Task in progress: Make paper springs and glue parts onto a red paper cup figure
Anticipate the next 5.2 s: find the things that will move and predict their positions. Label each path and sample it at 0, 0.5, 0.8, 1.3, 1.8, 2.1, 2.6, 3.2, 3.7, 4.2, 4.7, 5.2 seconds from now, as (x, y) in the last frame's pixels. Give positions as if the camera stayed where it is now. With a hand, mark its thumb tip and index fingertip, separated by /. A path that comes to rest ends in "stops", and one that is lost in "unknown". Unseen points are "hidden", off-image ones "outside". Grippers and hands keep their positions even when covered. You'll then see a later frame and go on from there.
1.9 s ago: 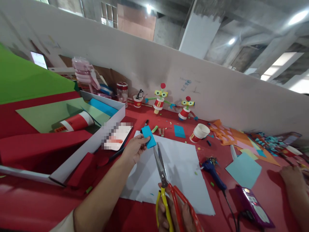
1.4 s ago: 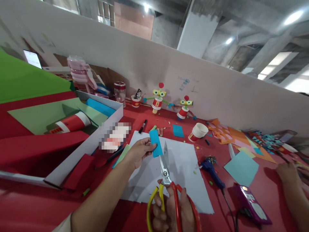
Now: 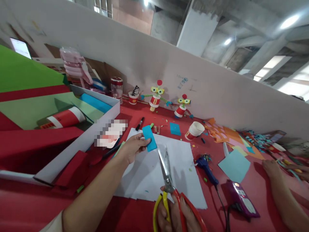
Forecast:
scissors with red and yellow handles: (169, 189) (167, 184) (166, 173) (162, 174) (184, 173) (174, 181) (169, 184) (164, 182) (164, 179) (188, 174) (193, 170) (192, 166)
blue paper strip: (150, 139) (153, 143) (158, 150) (155, 151) (153, 151) (156, 141) (152, 137) (151, 138) (152, 138) (145, 134) (141, 134) (152, 141)
blue paper strip: (150, 139) (153, 143) (158, 149) (155, 150) (153, 151) (156, 141) (152, 137) (151, 138) (152, 138) (143, 134) (137, 133) (135, 130)
left hand: (153, 140)/(150, 137) (157, 146)/(155, 141) (162, 151)/(161, 146) (160, 144)/(153, 146) (158, 143)/(150, 147) (155, 138)/(153, 143) (152, 137)/(149, 129) (150, 137)/(147, 131) (152, 138)/(149, 130) (146, 137)/(143, 129) (135, 141)/(138, 125) (136, 140)/(139, 122)
right hand: (181, 197)/(168, 189) (177, 191)/(164, 185) (175, 177)/(162, 174) (169, 179)/(156, 176) (189, 184)/(175, 179) (184, 186)/(168, 183) (178, 188)/(163, 187) (160, 198)/(152, 189) (170, 187)/(158, 185) (168, 192)/(164, 181) (191, 173)/(194, 166) (152, 157)/(150, 149)

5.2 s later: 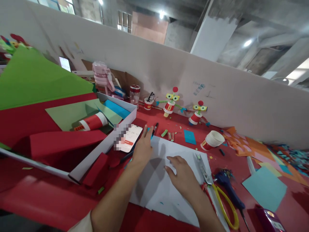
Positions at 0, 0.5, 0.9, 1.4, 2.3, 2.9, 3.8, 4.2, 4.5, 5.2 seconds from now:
blue paper strip: (168, 150) (182, 160) (171, 162) (185, 151) (188, 151) (171, 159) (166, 162) (166, 161) stops
blue paper strip: (151, 137) (157, 142) stops
left hand: (152, 147)/(154, 129) (170, 163)/(183, 149) (165, 158)/(167, 158) (158, 156)/(164, 152) (168, 155)/(170, 149) (166, 158)/(168, 156) (156, 162)/(161, 166) (159, 161)/(158, 164) (159, 160)/(158, 164) (156, 159)/(154, 164)
right hand: (167, 167)/(165, 158) (180, 156)/(187, 145) (177, 159)/(175, 159) (190, 155)/(191, 153) (193, 155)/(194, 154) (178, 160)/(176, 156) (174, 166)/(170, 169) (172, 164)/(171, 166) (172, 162)/(172, 165) (171, 163)/(174, 165)

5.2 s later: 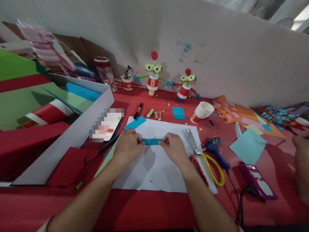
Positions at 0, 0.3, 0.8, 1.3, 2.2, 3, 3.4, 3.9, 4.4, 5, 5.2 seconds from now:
left hand: (142, 142)/(140, 146) (139, 142)/(141, 140) (134, 144)/(143, 144) (143, 143)/(144, 135) (153, 143)/(154, 144) (151, 144)/(154, 147) (142, 139)/(149, 140) (146, 147)/(147, 150) (148, 145)/(148, 147) (146, 143)/(147, 147) (146, 142)/(146, 147)
right hand: (160, 142)/(163, 143) (162, 142)/(157, 141) (158, 147)/(153, 147) (157, 147)/(157, 142) (157, 140)/(157, 141) (157, 143)/(155, 146) (160, 141)/(159, 143) (157, 149)/(153, 148) (157, 145)/(155, 145) stops

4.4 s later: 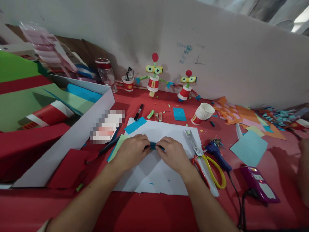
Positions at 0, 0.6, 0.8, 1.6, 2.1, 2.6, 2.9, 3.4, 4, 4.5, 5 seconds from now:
blue paper strip: (153, 146) (153, 144) (153, 144) (153, 144) (156, 145) (157, 145) (155, 145) (153, 139) (153, 133) (158, 135) (156, 133)
left hand: (149, 146)/(148, 149) (147, 144)/(148, 148) (147, 144)/(147, 148) (142, 143)/(143, 146) (144, 152)/(154, 146) (144, 157)/(150, 143) (145, 155)/(152, 144) (149, 138)/(149, 140) (158, 135)/(158, 132) (152, 133)/(155, 131) (153, 133)/(155, 130)
right hand: (158, 147)/(156, 147) (158, 145)/(157, 146) (158, 145)/(158, 147) (161, 145)/(156, 142) (167, 153)/(157, 145) (174, 158)/(165, 147) (161, 147)/(162, 143) (163, 138)/(162, 137) (163, 136)/(163, 135) stops

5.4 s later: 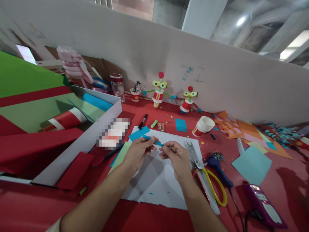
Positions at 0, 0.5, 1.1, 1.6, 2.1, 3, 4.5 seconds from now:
blue paper strip: (156, 142) (155, 143) (156, 143) (156, 144) (156, 146) (152, 144) (162, 147)
left hand: (158, 137)/(157, 141) (159, 139)/(156, 142) (155, 134)/(155, 137) (161, 143)/(155, 146) (152, 136)/(148, 137) (151, 135)/(148, 137) (160, 149)/(158, 154)
right hand: (163, 146)/(164, 146) (159, 147)/(157, 151) (161, 147)/(158, 150) (159, 148)/(157, 152) (158, 150)/(155, 152) (155, 149)/(151, 152) (165, 143)/(165, 144)

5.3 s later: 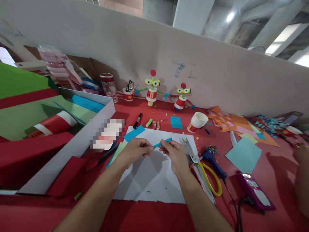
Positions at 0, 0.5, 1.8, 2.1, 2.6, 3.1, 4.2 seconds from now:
blue paper strip: (162, 143) (161, 144) (158, 138) stops
blue paper strip: (134, 133) (134, 133) (136, 136) (134, 125) (154, 149) (151, 152) (151, 150)
left hand: (155, 148)/(153, 151) (149, 152)/(153, 148) (129, 136)/(129, 135) (130, 128)/(132, 126) (147, 148)/(151, 142) (143, 150)/(145, 150) (144, 153)/(142, 157)
right hand: (161, 140)/(160, 145) (166, 139)/(166, 141) (158, 147)/(155, 140) (168, 142)/(165, 134) (159, 148)/(159, 140) (157, 155)/(153, 154) (158, 152)/(156, 153)

